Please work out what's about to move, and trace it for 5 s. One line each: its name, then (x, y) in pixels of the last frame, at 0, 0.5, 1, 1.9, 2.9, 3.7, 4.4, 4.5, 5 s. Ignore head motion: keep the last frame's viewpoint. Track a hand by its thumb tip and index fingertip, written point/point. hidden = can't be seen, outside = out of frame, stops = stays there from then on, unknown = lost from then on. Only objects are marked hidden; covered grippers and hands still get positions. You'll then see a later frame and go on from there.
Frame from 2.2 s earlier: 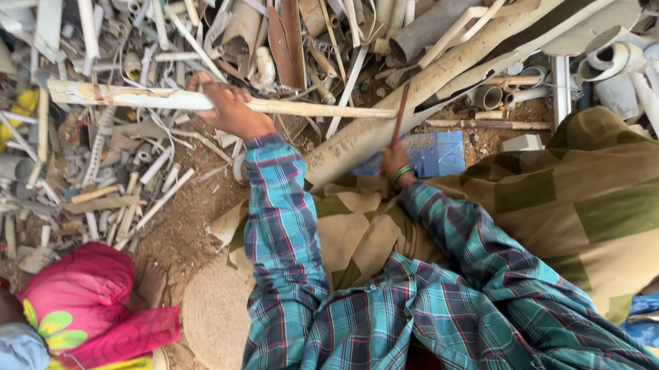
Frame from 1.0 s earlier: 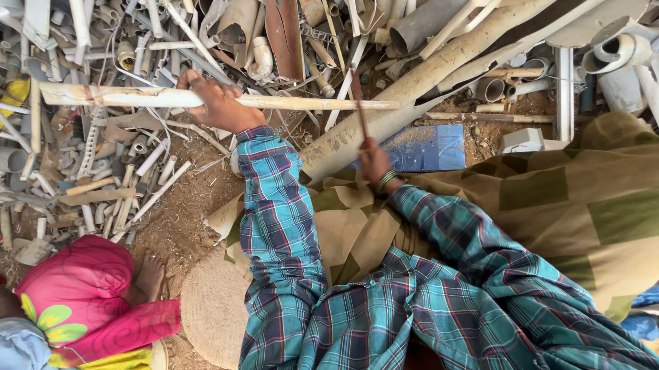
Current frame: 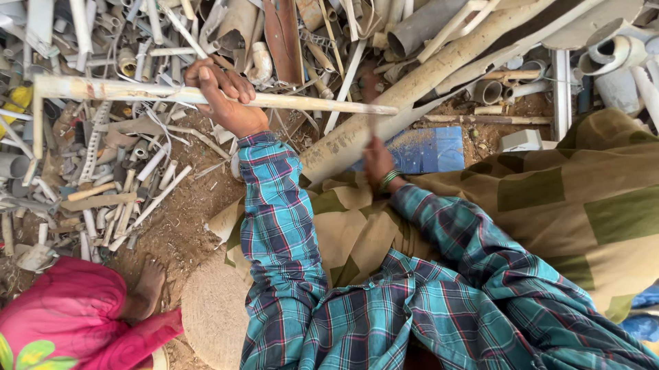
long reddish metal blade: (371, 107) (358, 107) (393, 113) (386, 111) (394, 113) (396, 104) (346, 105) (360, 105) (366, 103)
left hand: (201, 69)/(209, 66) (194, 69)/(196, 64) (194, 70)/(195, 65) (188, 77)/(190, 74) (197, 77)/(197, 74) (201, 71)/(194, 67) (205, 77)/(199, 73) (202, 78)/(196, 73) (196, 80)/(191, 75)
right hand: (370, 147)/(371, 141) (359, 150)/(362, 145) (372, 145)/(375, 147) (372, 147)/(373, 150) (375, 145)/(377, 146) (381, 138)/(382, 137) (355, 148)/(357, 145) (362, 147)/(365, 143) (364, 146)/(368, 143)

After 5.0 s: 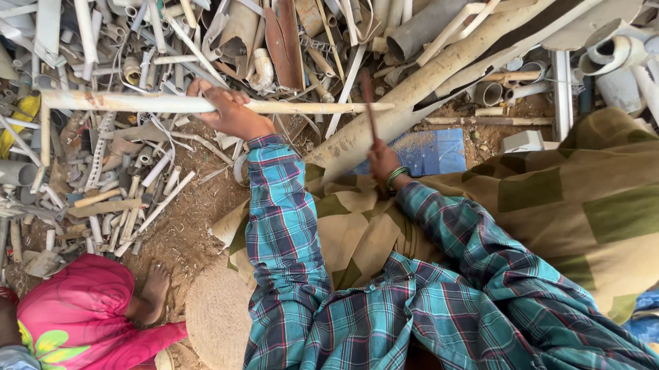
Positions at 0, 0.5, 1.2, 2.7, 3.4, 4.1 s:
long reddish metal blade: (370, 109) (384, 113) (361, 107) (341, 95) (395, 110) (340, 97)
left hand: (204, 84)/(199, 80) (210, 80)/(203, 76) (221, 73)/(229, 66) (234, 73)/(244, 67) (223, 70)/(232, 63) (225, 73)/(234, 66)
right hand: (367, 151)/(371, 149) (375, 149)/(377, 149) (360, 145)/(364, 144) (357, 145)/(359, 140) (386, 138)/(386, 134) (354, 147)/(356, 134)

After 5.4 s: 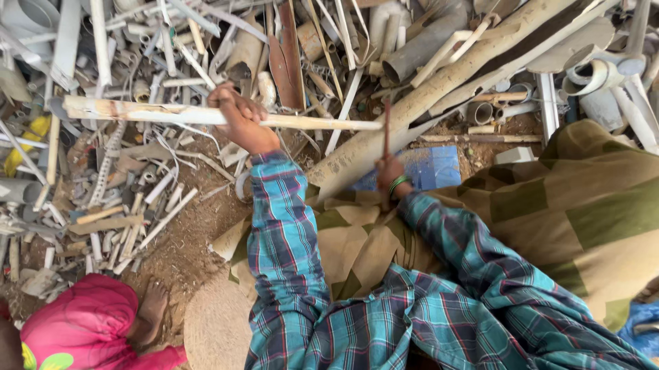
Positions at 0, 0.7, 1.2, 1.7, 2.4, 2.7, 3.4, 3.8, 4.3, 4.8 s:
long reddish metal blade: (387, 129) (336, 119) (331, 124) (334, 123) (381, 128) (335, 122) (392, 131) (356, 118) (358, 116) (352, 111)
left hand: (223, 89)/(231, 85) (232, 89)/(239, 84) (225, 89)/(233, 88) (224, 90)/(231, 88) (219, 91)/(226, 88) (226, 89)/(233, 86) (221, 88)/(229, 85) (234, 91)/(246, 87) (240, 97)/(251, 95) (239, 99)/(251, 96)
right hand: (376, 158)/(380, 159) (350, 166)/(352, 163) (344, 169)/(348, 165) (344, 165)/(347, 162) (376, 159)/(378, 159) (347, 170)/(350, 165) (380, 160)/(381, 159) (363, 157)/(363, 154) (364, 153)/(367, 150) (360, 155)/(362, 158)

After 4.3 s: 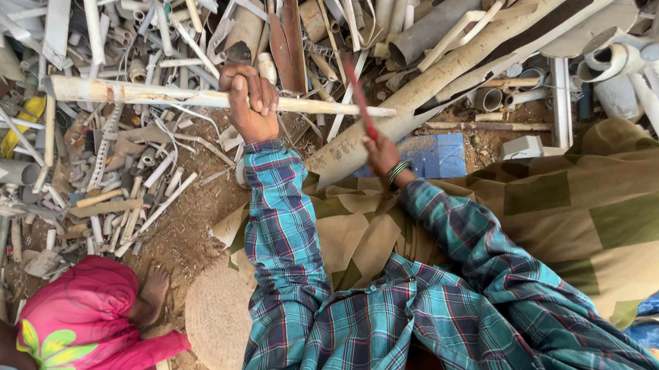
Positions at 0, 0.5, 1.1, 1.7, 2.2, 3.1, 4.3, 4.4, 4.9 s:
long cracked white plastic pipe: (214, 100) (214, 101) (220, 104) (220, 104) (220, 104) (225, 103) (199, 109) (199, 113) (231, 109)
long reddish metal blade: (360, 100) (355, 95) (384, 103) (388, 109) (388, 103) (384, 101) (368, 96) (365, 99) (366, 105)
left hand: (236, 79)/(248, 78) (236, 82)/(248, 79) (246, 88)/(261, 83) unknown
right hand: (367, 139)/(370, 136) (362, 141)/(364, 144) (382, 134)/(385, 136) (381, 135)/(385, 140) (383, 133)/(383, 139) (385, 134)/(387, 138) (373, 128)/(377, 123) (367, 128)/(370, 114) (367, 129)/(369, 122)

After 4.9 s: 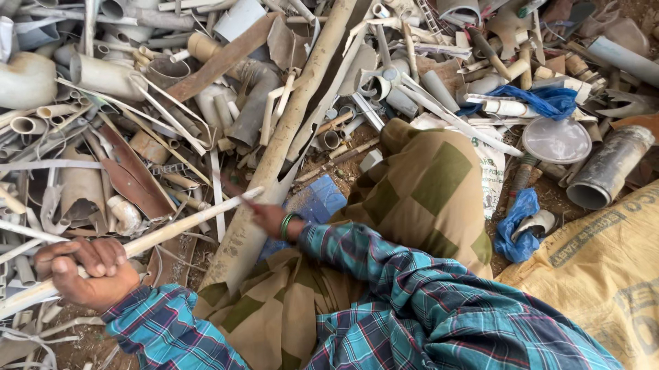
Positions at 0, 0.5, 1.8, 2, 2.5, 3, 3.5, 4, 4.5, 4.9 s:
long cracked white plastic pipe: (88, 267) (84, 268) (74, 291) (65, 286) (47, 303) (42, 316) (38, 312) (32, 315) (32, 309) (33, 309)
long reddish metal blade: (241, 196) (241, 198) (251, 207) (242, 219) (242, 203) (247, 194) (260, 183) (272, 181) (267, 182) (265, 183)
right hand: (252, 215)/(252, 208) (253, 220)/(251, 209) (270, 233)/(271, 224) (277, 240)/(279, 235) (282, 229)/(277, 219) (279, 223)/(276, 217) (282, 215)/(281, 207) (289, 213)/(288, 204) (282, 216)/(284, 210) (279, 216)/(280, 211)

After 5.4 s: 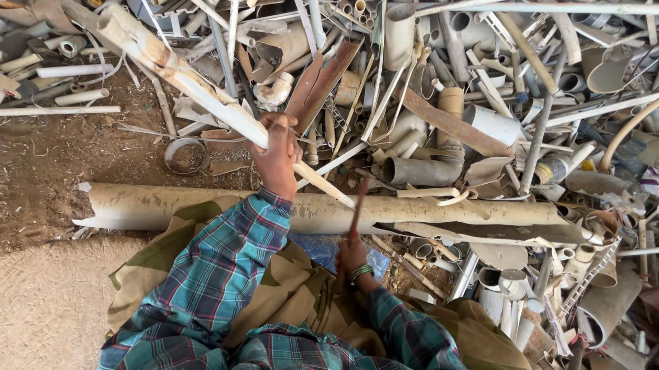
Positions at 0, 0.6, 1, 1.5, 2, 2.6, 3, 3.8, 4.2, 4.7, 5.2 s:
long cracked white plastic pipe: (229, 113) (235, 113) (237, 115) (246, 126) (242, 122) (254, 128) (240, 118) (235, 118) (233, 117) (232, 116) (229, 113)
long reddish metal blade: (358, 208) (360, 207) (358, 209) (364, 209) (361, 210) (344, 195) (353, 206) (354, 206) (337, 197) (345, 198) (345, 199)
left hand: (284, 117)/(290, 125) (288, 121)/(290, 122) (287, 118)/(292, 125) (291, 123)/(297, 129) (290, 122)/(297, 129) (308, 130)/(313, 136) (291, 122)/(294, 128) (294, 125)/(298, 130) (288, 120)/(295, 127) (285, 119)/(289, 124) (277, 115)/(282, 120)

